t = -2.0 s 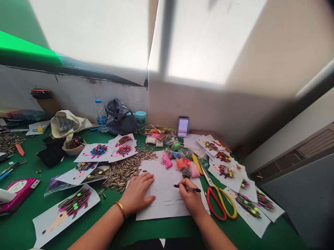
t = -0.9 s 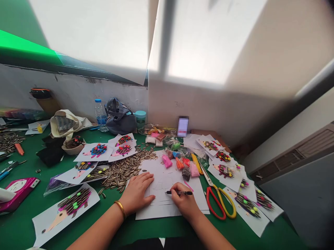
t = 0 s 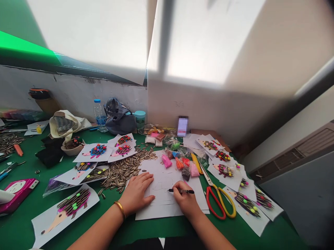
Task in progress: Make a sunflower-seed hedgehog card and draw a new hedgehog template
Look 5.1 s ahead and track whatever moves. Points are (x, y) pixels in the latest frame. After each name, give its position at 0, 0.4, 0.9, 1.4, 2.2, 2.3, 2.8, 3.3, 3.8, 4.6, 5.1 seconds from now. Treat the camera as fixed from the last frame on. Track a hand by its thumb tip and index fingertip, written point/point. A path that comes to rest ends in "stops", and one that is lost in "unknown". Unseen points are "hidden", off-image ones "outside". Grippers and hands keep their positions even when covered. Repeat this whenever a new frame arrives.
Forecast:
black marker pen: (181, 191) (181, 191) (184, 189) (184, 189) (186, 188) (185, 188) (185, 188) (186, 188) (175, 188) stops
right hand: (175, 188)/(174, 192) (175, 188)/(173, 192) (179, 185)/(177, 189) (179, 187)/(177, 191) (180, 185)/(179, 189) (180, 184)/(179, 189) (180, 186)/(179, 190) (179, 183)/(177, 186) (169, 186)/(166, 186) stops

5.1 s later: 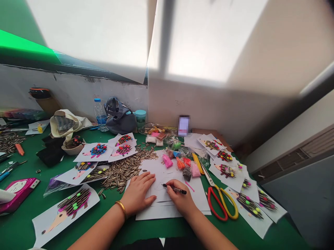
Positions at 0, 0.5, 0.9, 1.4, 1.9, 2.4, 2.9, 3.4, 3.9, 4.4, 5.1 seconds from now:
right hand: (168, 186)/(166, 186) (165, 190)/(161, 190) (165, 190)/(162, 192) (166, 188)/(164, 190) (173, 181)/(170, 181) (169, 183)/(166, 183) (171, 182)/(168, 182) (172, 183)/(170, 185) (173, 185)/(170, 187) stops

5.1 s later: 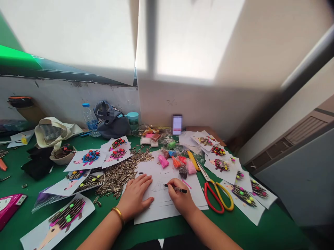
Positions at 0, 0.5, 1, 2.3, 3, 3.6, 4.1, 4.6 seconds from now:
right hand: (170, 186)/(168, 188) (170, 183)/(168, 183) (170, 182)/(168, 183) (172, 180)/(169, 181) (172, 182)/(170, 183) (173, 184)/(170, 186) (172, 186)/(170, 188) (174, 185)/(171, 188)

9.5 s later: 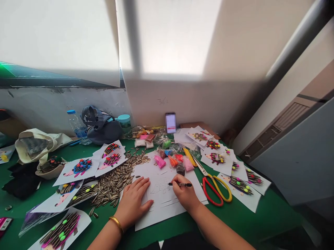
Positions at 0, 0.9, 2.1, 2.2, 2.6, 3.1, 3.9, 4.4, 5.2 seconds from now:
black marker pen: (180, 184) (180, 185) (179, 183) (179, 183) (180, 183) (182, 183) (181, 183) (179, 186) (192, 191)
right hand: (175, 182)/(173, 186) (175, 184)/(173, 187) (173, 181)/(171, 182) (173, 180)/(171, 182) (175, 180)/(173, 183) (176, 181)/(174, 185) (177, 180)/(174, 184) (174, 184)/(170, 179) (172, 166)/(174, 162)

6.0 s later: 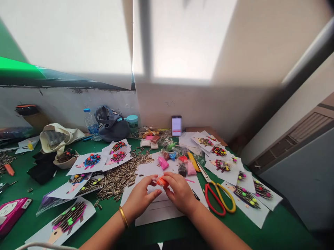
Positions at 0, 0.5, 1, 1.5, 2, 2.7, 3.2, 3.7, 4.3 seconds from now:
bag of orange clay: (161, 182) (174, 166) stops
bag of light pink clay: (190, 169) (190, 168) (189, 166) (164, 182) (165, 182) (165, 183) (163, 185) (163, 187) (163, 188)
left hand: (160, 190)/(159, 178) (161, 180)/(161, 172) (151, 177)/(151, 179) (154, 181)/(157, 177) (159, 184)/(161, 184) (159, 185)/(163, 182) (162, 187)/(163, 185) (163, 188)/(162, 190) (161, 188)/(163, 190)
right hand: (167, 186)/(162, 178) (174, 171)/(174, 164) (189, 167)/(194, 168) (165, 186)/(164, 180) (167, 186)/(164, 179) (167, 186)/(163, 182) (167, 187)/(163, 186) (165, 189)/(165, 188) (166, 188)/(167, 192)

